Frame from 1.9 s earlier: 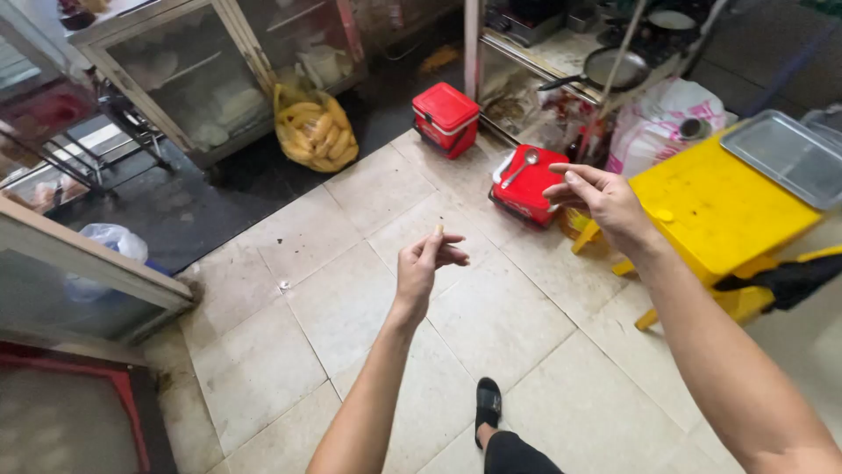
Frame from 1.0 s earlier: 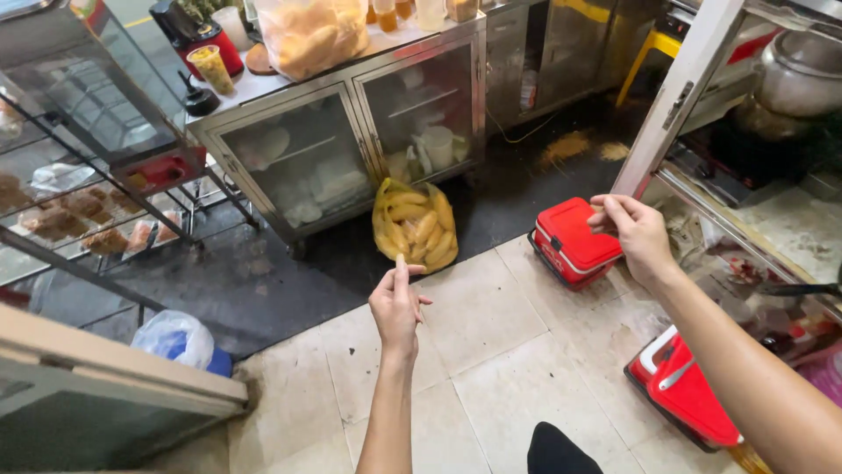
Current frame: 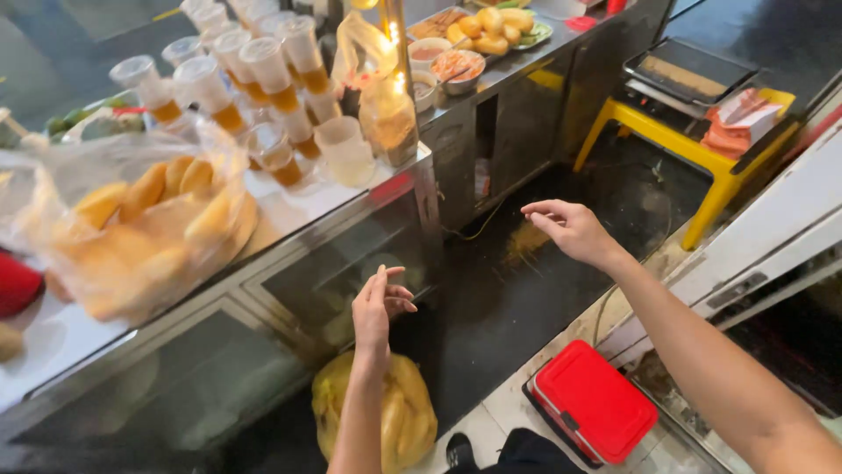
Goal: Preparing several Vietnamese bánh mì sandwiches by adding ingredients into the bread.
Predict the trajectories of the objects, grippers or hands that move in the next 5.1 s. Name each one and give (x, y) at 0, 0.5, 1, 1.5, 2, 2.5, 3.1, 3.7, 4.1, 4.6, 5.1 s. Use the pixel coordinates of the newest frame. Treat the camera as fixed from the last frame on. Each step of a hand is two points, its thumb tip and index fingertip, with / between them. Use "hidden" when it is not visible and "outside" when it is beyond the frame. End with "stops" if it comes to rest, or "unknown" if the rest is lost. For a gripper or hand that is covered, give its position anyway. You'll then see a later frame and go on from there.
bunch of baguettes: (151, 198) (151, 198) (151, 198) (151, 198) (151, 198) (151, 198) (151, 198) (121, 180) (144, 188) (165, 190) (169, 196)
clear plastic bread bag: (138, 230) (138, 230) (138, 230) (138, 230) (138, 230) (166, 200) (152, 188) (141, 137) (137, 104) stops
left hand: (380, 270)/(402, 271) (355, 132)/(350, 127) (312, 91)/(328, 92) (329, 31)/(349, 24) (231, 115)/(220, 114) (220, 193)/(195, 207) (248, 221)/(221, 223) (142, 191)/(108, 207) (129, 179)/(108, 208) (186, 197)/(139, 215) (163, 193)/(169, 211)
right hand: (535, 217)/(525, 209) (450, 110)/(441, 113) (386, 78)/(376, 83) (408, 22)/(398, 28) (296, 91)/(282, 106) (188, 141)/(177, 149) (203, 182)/(183, 182) (154, 146)/(158, 131) (178, 175)/(167, 163) (203, 190)/(161, 172) (199, 190)/(198, 173)

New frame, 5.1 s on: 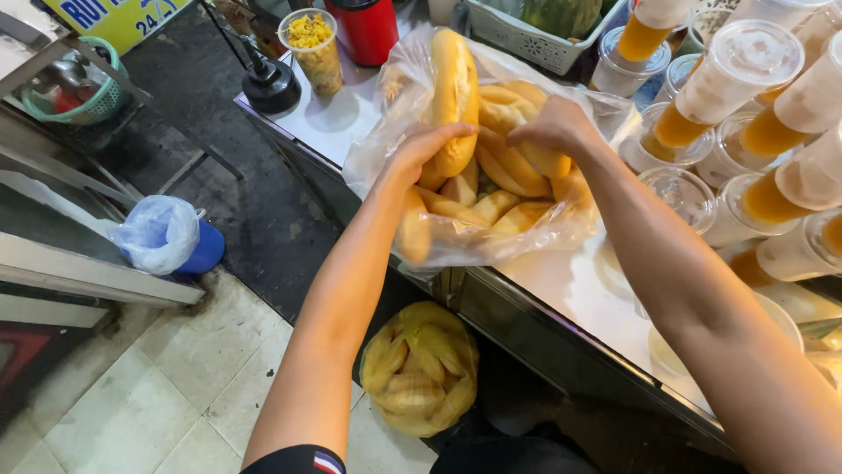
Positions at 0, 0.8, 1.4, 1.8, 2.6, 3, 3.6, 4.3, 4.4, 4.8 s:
bunch of baguettes: (489, 116) (476, 115) (486, 100) (502, 115) outside outside outside outside outside outside
left hand: (471, 127)/(463, 133) (456, 114)/(429, 122) (455, 90)/(474, 92) (468, 132)/(485, 120) outside outside outside outside outside outside
right hand: (513, 145)/(548, 121) (498, 121)/(483, 141) (513, 106)/(483, 123) (555, 145)/(517, 138) outside outside outside outside outside outside

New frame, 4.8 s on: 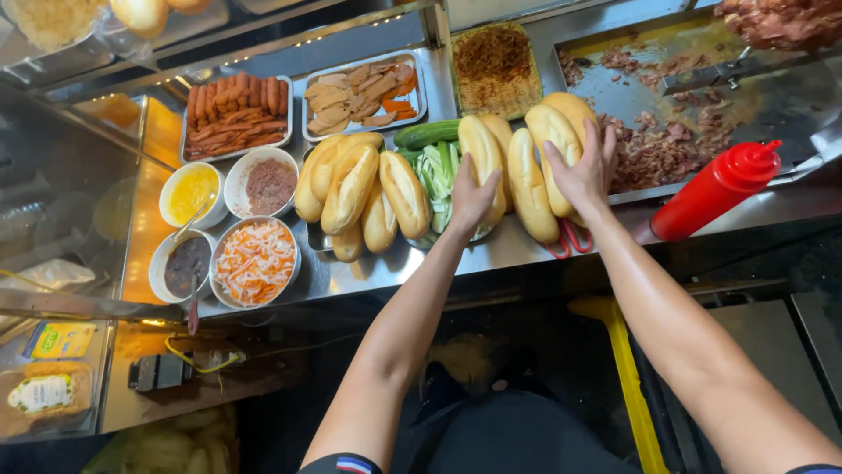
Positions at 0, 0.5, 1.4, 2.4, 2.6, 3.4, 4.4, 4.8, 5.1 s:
slit baguette: (405, 194) (405, 194) (405, 194) (405, 194) (402, 181) (447, 199) (229, 275) (155, 268) (89, 271)
left hand: (495, 170)/(466, 153) (496, 208)/(457, 162) (471, 204)/(460, 175) (448, 203)/(439, 199) (421, 196)/(401, 186) (443, 230)/(422, 197) (216, 321)/(173, 280) (136, 309)/(112, 286) (123, 292)/(49, 295)
right hand: (543, 150)/(584, 118) (550, 193)/(575, 172) (560, 171)/(574, 158) (517, 192)/(537, 162) (522, 197)/(540, 169) (449, 205)/(471, 153) (246, 304)/(214, 225) (177, 285)/(147, 219) (104, 273)/(76, 227)

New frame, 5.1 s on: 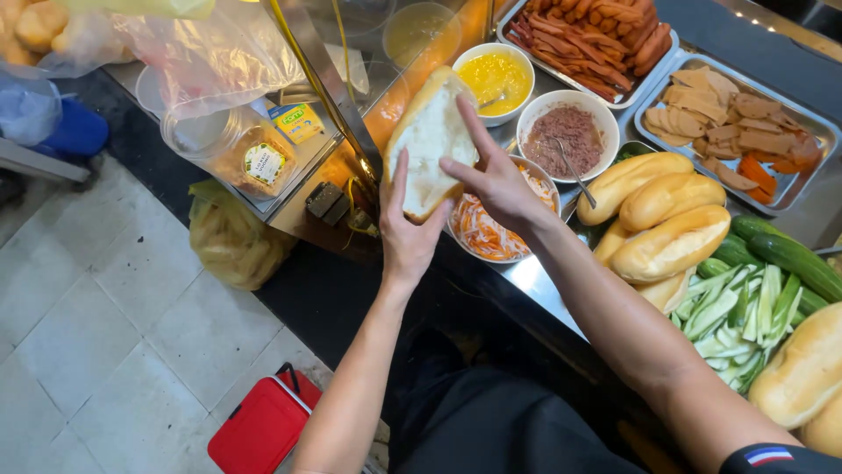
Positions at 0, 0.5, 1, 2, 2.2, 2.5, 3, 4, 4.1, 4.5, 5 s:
slit baguette: (430, 142) (400, 134) (420, 119) (440, 102) (442, 98) (450, 103) (441, 101) (487, 115) (485, 114) (482, 119) (494, 119)
small metal butter spoon: (489, 101) (466, 99) (496, 87) (470, 127) (480, 166) (483, 83) (514, 88) hidden hidden hidden hidden
metal pâté spoon: (576, 178) (576, 178) (576, 178) (576, 178) (576, 178) hidden hidden (607, 153) (594, 163) (588, 162) (599, 134)
left hand: (454, 203)/(403, 150) (415, 180)/(367, 125) (431, 161)/(382, 105) (450, 156)/(400, 75) (446, 158)/(403, 76) (453, 163)/(412, 80) (444, 154)/(407, 78) (490, 161)/(460, 89) (489, 159)/(460, 90) (488, 162)/(456, 94) (498, 162)/(469, 85)
right hand: (450, 165)/(463, 95) (451, 96)/(457, 92) (501, 80)/(500, 74) (490, 153)/(482, 136) (507, 164)/(496, 151) (497, 118)/(488, 98) (522, 96)/(520, 85) (609, 149)/(606, 142) (603, 162)/(602, 157) (600, 153)/(596, 149) (637, 137)/(620, 134)

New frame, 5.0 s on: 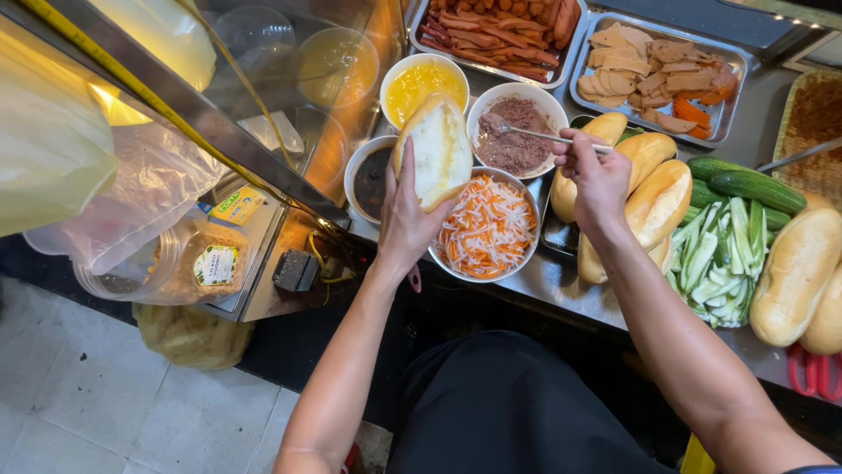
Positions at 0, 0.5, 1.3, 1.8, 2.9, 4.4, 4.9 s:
slit baguette: (434, 151) (437, 116) (454, 135) (675, 218) (815, 305) outside outside
metal pâté spoon: (539, 134) (476, 189) (526, 149) hidden (590, 204) stops
left hand: (455, 199)/(402, 134) (458, 182)/(396, 104) (471, 202)/(412, 124) (632, 289)/(644, 183) (786, 364)/(774, 275) outside outside
right hand: (579, 135)/(562, 134) (532, 221)/(523, 208) (540, 160)/(539, 143) outside outside outside outside

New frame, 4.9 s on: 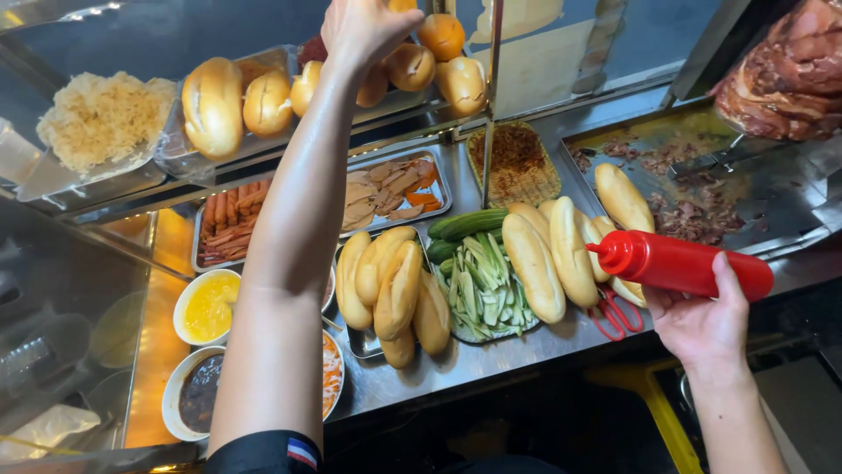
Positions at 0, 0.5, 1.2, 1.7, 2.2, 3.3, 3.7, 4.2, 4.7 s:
slit baguette: (397, 290) (397, 290) (397, 290) (402, 284) (419, 296) (430, 294) (334, 350) (141, 431) (100, 450)
small metal butter spoon: (233, 328) (233, 328) (233, 328) (233, 328) (233, 328) (233, 328) (233, 328) (220, 326) (207, 324)
red squeeze bottle: (684, 266) (708, 267) (792, 251) (758, 274) (719, 318) (719, 318) hidden hidden hidden
left hand: (416, 17)/(388, 2) (427, 21)/(398, 2) (428, 136)/(390, 89) (421, 296)/(388, 275) (412, 302)/(400, 284) (441, 340)/(415, 300) (330, 397)/(301, 342) (187, 466)/(117, 443) (162, 469)/(74, 459)
right hand: (724, 255)/(685, 249) (745, 259)/(703, 253) (824, 254)/(758, 245) (762, 285)/(720, 267) (442, 289)/(450, 259) (445, 321)/(432, 272) (369, 362)/(340, 286) (171, 429)/(172, 352) (215, 342)/(212, 322)

